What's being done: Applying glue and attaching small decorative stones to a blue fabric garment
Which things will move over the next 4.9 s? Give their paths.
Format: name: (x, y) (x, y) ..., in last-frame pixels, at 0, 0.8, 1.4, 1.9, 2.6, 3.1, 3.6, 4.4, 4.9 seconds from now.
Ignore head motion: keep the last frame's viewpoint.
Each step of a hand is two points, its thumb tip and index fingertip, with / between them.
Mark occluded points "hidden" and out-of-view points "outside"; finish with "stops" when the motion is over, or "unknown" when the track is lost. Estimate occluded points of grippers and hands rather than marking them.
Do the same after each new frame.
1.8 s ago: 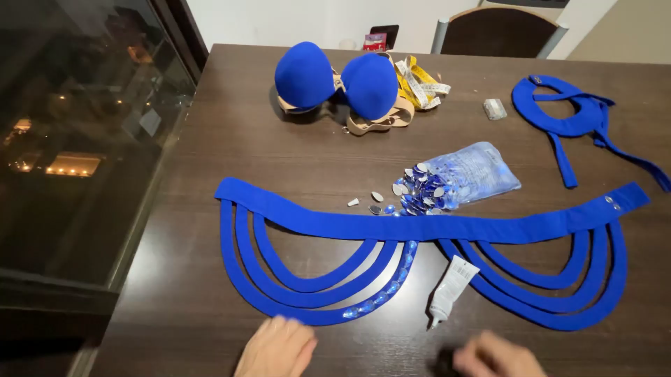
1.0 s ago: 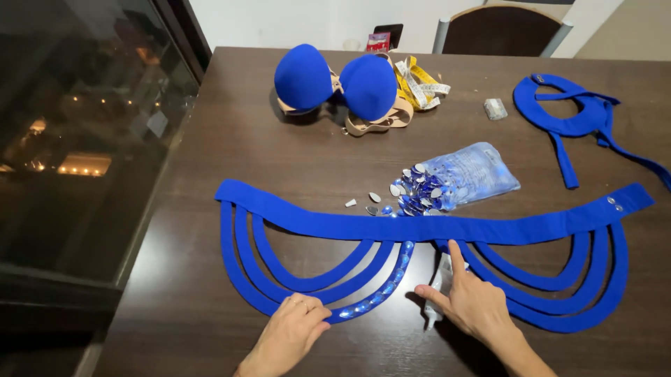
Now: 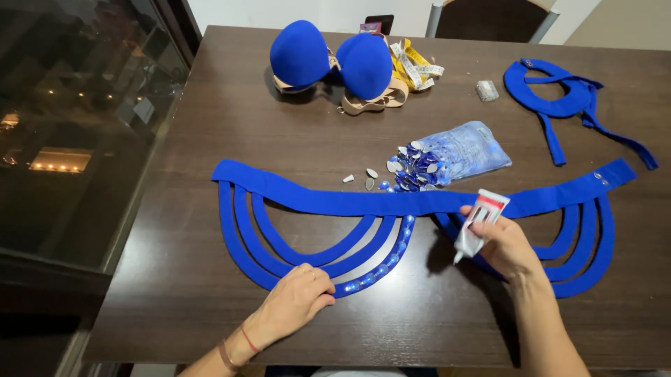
glue tube: (479, 224) (472, 203) (475, 200) (475, 202) (416, 218) (411, 225) (415, 239) (415, 250) (416, 254)
blue teardrop rhinestone: (370, 183) (370, 183) hidden hidden (360, 247) (361, 241) (362, 242) (363, 248) (364, 247)
left hand: (336, 301)/(328, 295) (348, 298)/(343, 290) (373, 181)/(372, 183) (369, 180)/(369, 180) (358, 240)/(358, 231) (361, 250)/(366, 229) (361, 250)/(364, 231) (362, 256)/(366, 240) (362, 256)/(366, 239)
right hand: (472, 226)/(462, 210) (472, 188)/(460, 194) (477, 185)/(460, 190) (482, 186)/(464, 193) (405, 222)/(400, 218) (393, 230)/(395, 222) (390, 245)/(401, 230) (388, 252)/(402, 242) (391, 255)/(406, 247)

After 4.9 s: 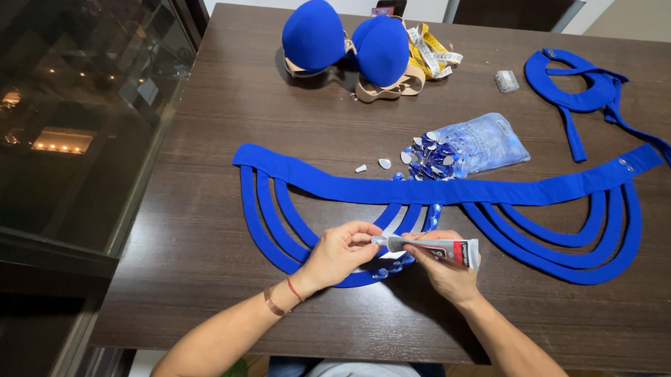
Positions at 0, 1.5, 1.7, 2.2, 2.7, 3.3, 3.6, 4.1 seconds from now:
glue tube: (437, 249) (445, 251) (447, 248) (435, 224) (460, 245) (481, 253) stops
left hand: (376, 248)/(380, 231) (376, 248)/(378, 231) (376, 248)/(377, 231) (377, 247)/(377, 228) (374, 244)/(376, 231) (379, 247)/(385, 238) (385, 249)/(386, 240) (383, 251)/(390, 243)
right hand: (407, 248)/(422, 240) (413, 246)/(427, 244) (415, 245)/(432, 239) (414, 227)/(436, 202) (459, 256)/(447, 227) (442, 231)/(467, 198) (382, 254)/(405, 215) (391, 254)/(404, 212)

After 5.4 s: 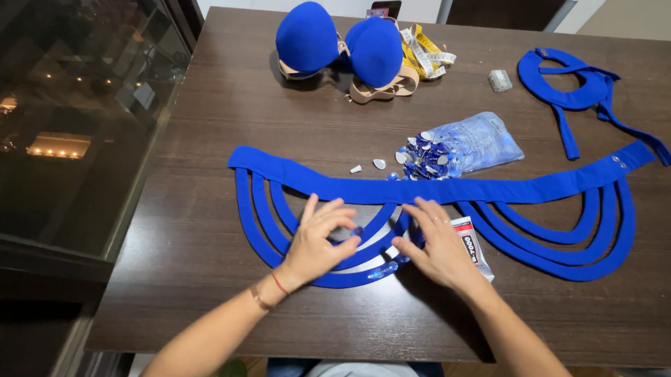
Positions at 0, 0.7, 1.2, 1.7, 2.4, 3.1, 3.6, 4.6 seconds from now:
blue fabric belt with looped straps: (430, 191) (431, 183) (435, 157) (437, 154) (436, 160) stops
blue teardrop rhinestone: (358, 232) (355, 200) (360, 172) (373, 227) (375, 234) (375, 242) stops
plastic bag of blue rhinestones: (469, 145) (469, 145) (473, 125) stops
small white glue cap: (355, 169) (355, 169) (353, 142) (330, 138) stops
left hand: (359, 239)/(352, 229) (357, 207)/(350, 201) (364, 179)/(354, 175) (381, 233)/(374, 225) (376, 241)/(369, 233) (374, 248)/(371, 242) (372, 252)/(367, 239) (378, 249)/(372, 242)
right hand: (393, 243)/(404, 207) (412, 207)/(420, 184) (415, 184)/(424, 160) (409, 200)/(409, 169) (401, 239)/(394, 226) (404, 253)/(395, 239) (395, 263)/(378, 243) (402, 255)/(391, 241)

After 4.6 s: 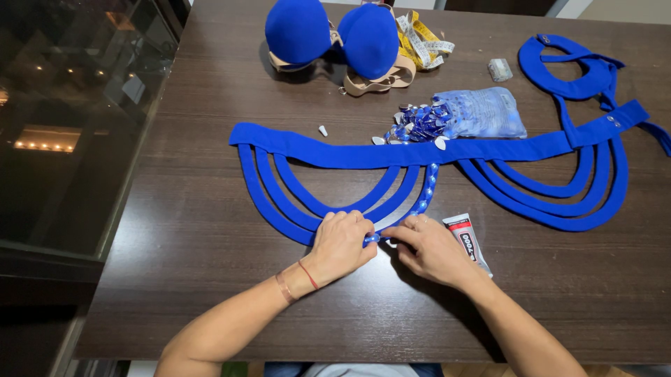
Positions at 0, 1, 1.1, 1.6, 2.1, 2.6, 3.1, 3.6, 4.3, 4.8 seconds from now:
blue teardrop rhinestone: (440, 143) (440, 143) (440, 143) (440, 143) (440, 143) (440, 143) (440, 143) (440, 143) (438, 141) (409, 170)
left hand: (373, 244)/(367, 237) (368, 247)/(363, 238) (367, 246)/(363, 237) (370, 246)/(364, 237) (371, 243)/(366, 237) (371, 241)/(366, 231) (370, 244)/(365, 236) (373, 242)/(365, 234) (373, 197)/(370, 185) (407, 176)/(413, 164)
right hand: (398, 249)/(386, 235) (390, 254)/(374, 242) (391, 253)/(375, 243) (388, 254)/(374, 239) (387, 250)/(381, 228) (391, 247)/(384, 224) (388, 252)/(383, 228) (389, 247)/(385, 225) (436, 143)/(440, 142) (412, 174)/(417, 163)

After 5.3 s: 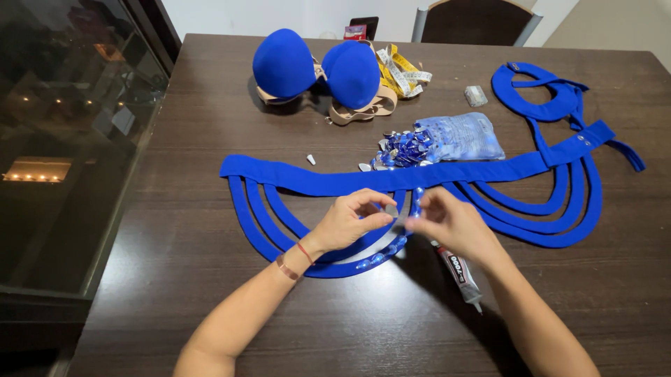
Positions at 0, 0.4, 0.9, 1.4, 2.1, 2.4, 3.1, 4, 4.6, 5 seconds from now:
glue tube: (459, 273) (456, 263) (476, 254) (452, 202) (459, 245) (457, 251) (457, 255) (461, 260) (466, 260) (474, 231)
blue teardrop rhinestone: (391, 210) (372, 204) (372, 207) (383, 218) (392, 230) stops
left hand: (391, 218)/(393, 201) (372, 212)/(372, 195) (374, 214)/(374, 196) (384, 226)/(385, 211) (394, 238)/(396, 220) (396, 240)/(398, 223) (397, 241)/(398, 224) (397, 240)/(399, 223) (396, 238)/(398, 221) (393, 235)/(396, 220)
right hand: (405, 228)/(422, 206) (438, 281)/(463, 238) (477, 259)/(467, 246) (443, 201)/(442, 186) (423, 240)/(440, 230) (418, 241)/(435, 236) (413, 239)/(431, 237) (413, 241)/(432, 240) (418, 241)/(436, 241) (445, 221)/(454, 219)

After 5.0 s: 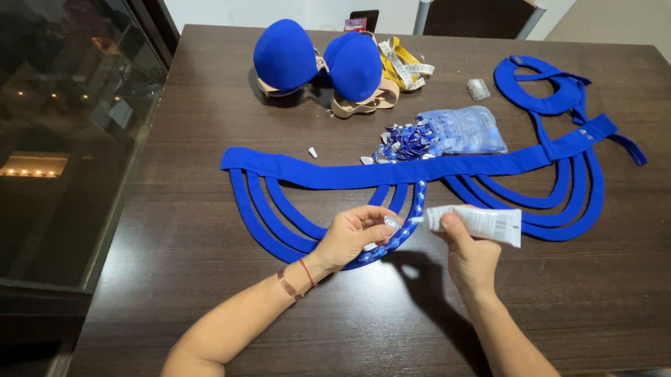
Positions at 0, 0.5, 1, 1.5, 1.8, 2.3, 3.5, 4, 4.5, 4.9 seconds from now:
glue tube: (474, 224) (447, 209) (459, 240) stops
blue teardrop rhinestone: (391, 222) (381, 222) (351, 256) (350, 263) stops
left hand: (392, 229)/(395, 214) (383, 230)/(385, 214) (352, 261)/(356, 250) (342, 265)/(336, 270) (345, 268)/(347, 261) (347, 270)/(347, 262) (343, 262)/(338, 265) (341, 264)/(343, 260) (344, 264)/(342, 257) (358, 236)/(353, 228)
right hand: (444, 215)/(454, 212) (434, 217)/(441, 185) (451, 247)/(464, 217) (458, 245)/(481, 209) (428, 257)/(436, 218) (372, 286)/(358, 261) (379, 290)/(373, 278) (379, 291)/(373, 280) (400, 267)/(400, 256) (447, 249)/(480, 219)

